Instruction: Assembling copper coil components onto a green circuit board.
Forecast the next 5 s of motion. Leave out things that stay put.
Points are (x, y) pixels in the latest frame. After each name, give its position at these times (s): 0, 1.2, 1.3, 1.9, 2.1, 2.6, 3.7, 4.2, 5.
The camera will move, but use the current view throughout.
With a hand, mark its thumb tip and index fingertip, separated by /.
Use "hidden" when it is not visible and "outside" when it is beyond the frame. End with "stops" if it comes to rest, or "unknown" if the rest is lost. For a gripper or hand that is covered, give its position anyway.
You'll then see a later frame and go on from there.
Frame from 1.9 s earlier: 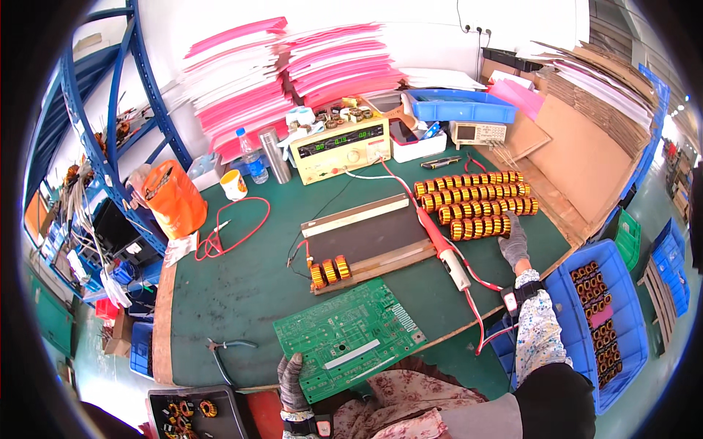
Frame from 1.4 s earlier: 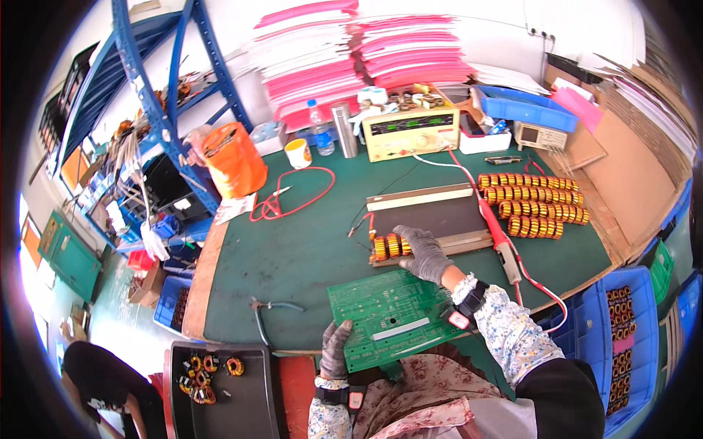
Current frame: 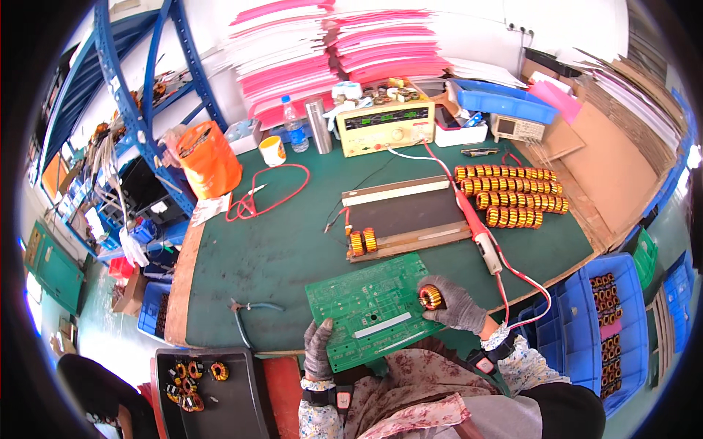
yellow copper-wound coil: (432, 296) (543, 217) stops
yellow copper-wound coil: (370, 239) (370, 239) (370, 239) (430, 279) (435, 288) (428, 297) (548, 218) stops
right hand: (425, 313)/(425, 288) (476, 234)/(477, 199) (448, 245)/(443, 211) (424, 281)/(423, 272) (429, 289)/(429, 282) (423, 315)/(421, 290) (547, 228)/(552, 208) (544, 228)/(553, 213) (357, 257)/(353, 233)

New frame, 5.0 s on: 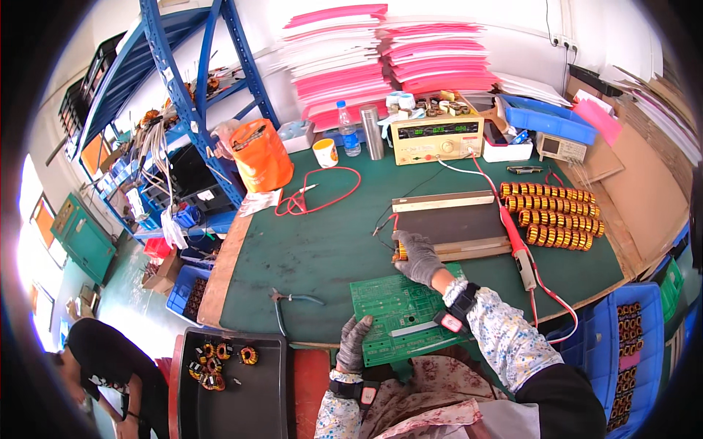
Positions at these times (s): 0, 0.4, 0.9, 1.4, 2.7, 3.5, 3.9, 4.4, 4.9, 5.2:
yellow copper-wound coil: (402, 250) (465, 288) (470, 296) (456, 302) (582, 238) hidden hidden hidden hidden hidden
yellow copper-wound coil: (248, 354) (248, 354) (248, 354) (248, 354) (248, 354) (253, 356) (258, 361) (384, 308) (413, 251) (403, 251)
yellow copper-wound coil: hidden hidden hidden hidden hidden hidden hidden hidden (218, 385) (248, 394)
left hand: (367, 320)/(373, 312) (363, 319)/(370, 310) (364, 320)/(371, 310) (363, 320)/(371, 310) (308, 345)/(308, 326) (263, 369)/(251, 346) (269, 368)/(257, 350) (239, 378)/(207, 355) (210, 376)/(204, 374) (260, 398)/(254, 386)
right hand: (399, 261)/(397, 238) (456, 291)/(457, 281) (465, 296)/(467, 290) (450, 308)/(453, 296) (578, 248)/(583, 226) (510, 246)/(506, 227) (357, 361)/(343, 343) (379, 324)/(372, 307) (415, 259)/(409, 238) (402, 261)/(399, 238)

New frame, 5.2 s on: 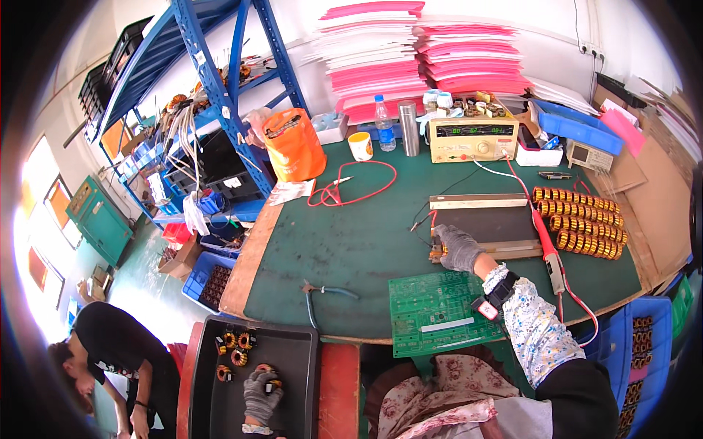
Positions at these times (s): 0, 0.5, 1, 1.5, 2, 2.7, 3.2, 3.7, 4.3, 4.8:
yellow copper-wound coil: hidden hidden (280, 384) (383, 325) (456, 248) stops
yellow copper-wound coil: (270, 384) (292, 355) (293, 357) (293, 357) (293, 357) (296, 355) (297, 354) (296, 366) (464, 291) (488, 245)
yellow copper-wound coil: (224, 373) (224, 373) (224, 373) (224, 373) (224, 373) (224, 373) (224, 373) (224, 373) (227, 371) (281, 371)
left hand: (280, 388)/(276, 377) (297, 377)/(293, 360) (288, 387)/(284, 375) (395, 338)/(393, 314) (375, 319)/(385, 310) (316, 352)/(311, 330) (304, 368)/(294, 345) (311, 370)/(298, 351) (255, 376)/(239, 356) (285, 395)/(273, 375)
right hand: (441, 258)/(440, 235) (438, 261)/(436, 235) (434, 263)/(440, 234) (417, 322)/(401, 321) (453, 260)/(451, 236) (468, 261)/(472, 235) (468, 260)/(468, 227) (420, 341)/(407, 316) (465, 303)/(456, 284) (486, 253)/(485, 231)

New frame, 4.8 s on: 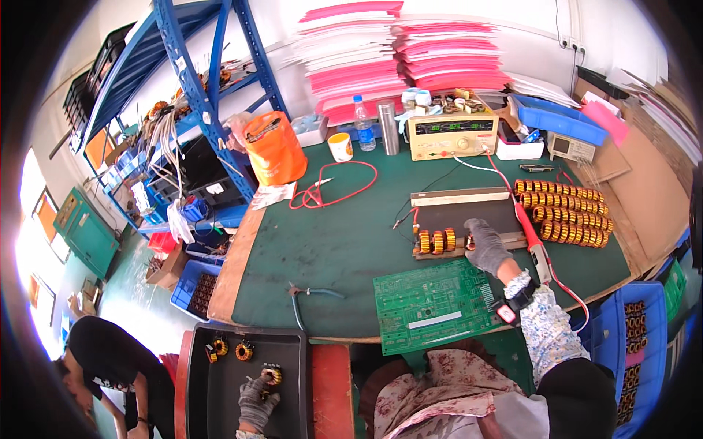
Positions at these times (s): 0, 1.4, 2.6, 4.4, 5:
yellow copper-wound coil: (271, 375) (479, 237) stops
yellow copper-wound coil: hidden (286, 378) (494, 273) (482, 235) (482, 235)
yellow copper-wound coil: (244, 351) (244, 351) (251, 346) (509, 256) (490, 236)
yellow copper-wound coil: (221, 347) (221, 347) (221, 347) (219, 351) (280, 369)
yellow copper-wound coil: (211, 353) (211, 353) (211, 353) (205, 356) (259, 348)
left hand: (278, 400)/(265, 380) (291, 382)/(284, 368) (262, 357)/(245, 341) (226, 361)/(207, 348) (279, 365)/(266, 356)
right hand: (469, 247)/(467, 226) (467, 254)/(477, 228) (484, 281)/(486, 264) (498, 265)/(504, 250) (490, 246)/(483, 221)

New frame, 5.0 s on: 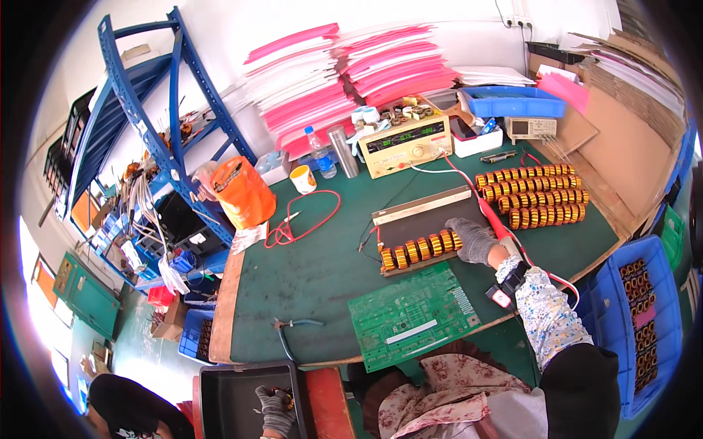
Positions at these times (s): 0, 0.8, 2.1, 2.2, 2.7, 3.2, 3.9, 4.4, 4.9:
red and white test probe: (501, 230) (501, 230) (501, 230) (501, 230) (501, 230) (503, 255) (519, 283) stops
yellow copper-wound coil: (286, 399) (429, 328) (467, 235) stops
yellow copper-wound coil: (259, 382) (390, 311) (454, 294) (469, 263) (477, 232) stops
left hand: (284, 395)/(270, 390) (399, 332)/(390, 316) (424, 334)/(426, 307) (402, 346)/(398, 318) (360, 352)/(351, 329) (364, 353)/(355, 330) (368, 354)/(355, 329) (367, 347)/(359, 329) (373, 346)/(359, 324)
right hand: (460, 247)/(449, 224) (440, 318)/(421, 320) (445, 309)/(433, 289) (460, 283)/(458, 255) (479, 249)/(477, 216) (509, 276)/(514, 258) (523, 311)/(531, 281) (525, 307)/(532, 280) (525, 302)/(531, 277)

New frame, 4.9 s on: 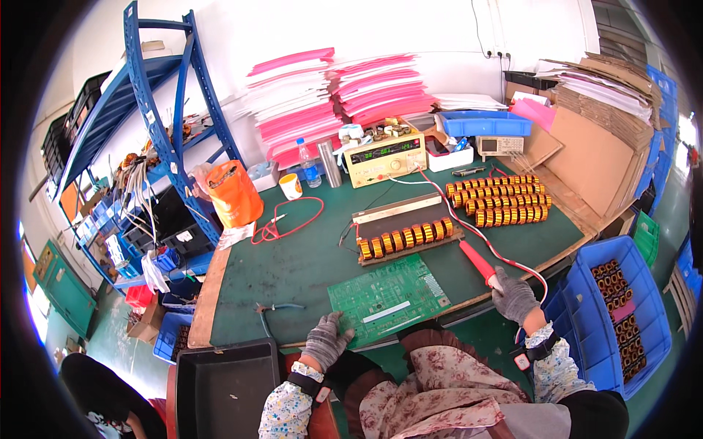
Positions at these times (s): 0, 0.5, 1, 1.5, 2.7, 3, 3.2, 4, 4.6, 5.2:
red and white test probe: (483, 268) (484, 265) (482, 260) (483, 263) (463, 228) stops
yellow copper-wound coil: (438, 229) (438, 229) (438, 229) (438, 229) (438, 229) (438, 229) (438, 229) (438, 229) (438, 229) (446, 246)
yellow copper-wound coil: (447, 226) (447, 226) (447, 226) (447, 226) (456, 238) (440, 277) (435, 276) (474, 237) (497, 229) (491, 228)
left hand: (351, 333)/(339, 312) (329, 327)/(319, 310) (353, 336)/(360, 333) (350, 319)/(361, 321) (346, 318)/(354, 316) (347, 319)/(354, 319) (347, 320)/(354, 322) (344, 321)/(350, 322) (346, 321)/(350, 318) (350, 320)/(356, 318)
right hand: (495, 291)/(499, 268) (499, 295)/(503, 270) (500, 295)/(502, 269) (505, 296)/(508, 270) (450, 251)/(451, 238) (436, 281)/(436, 279) (431, 281)/(432, 277) (470, 257)/(477, 231) (500, 241)/(499, 216) (444, 257)/(445, 245)

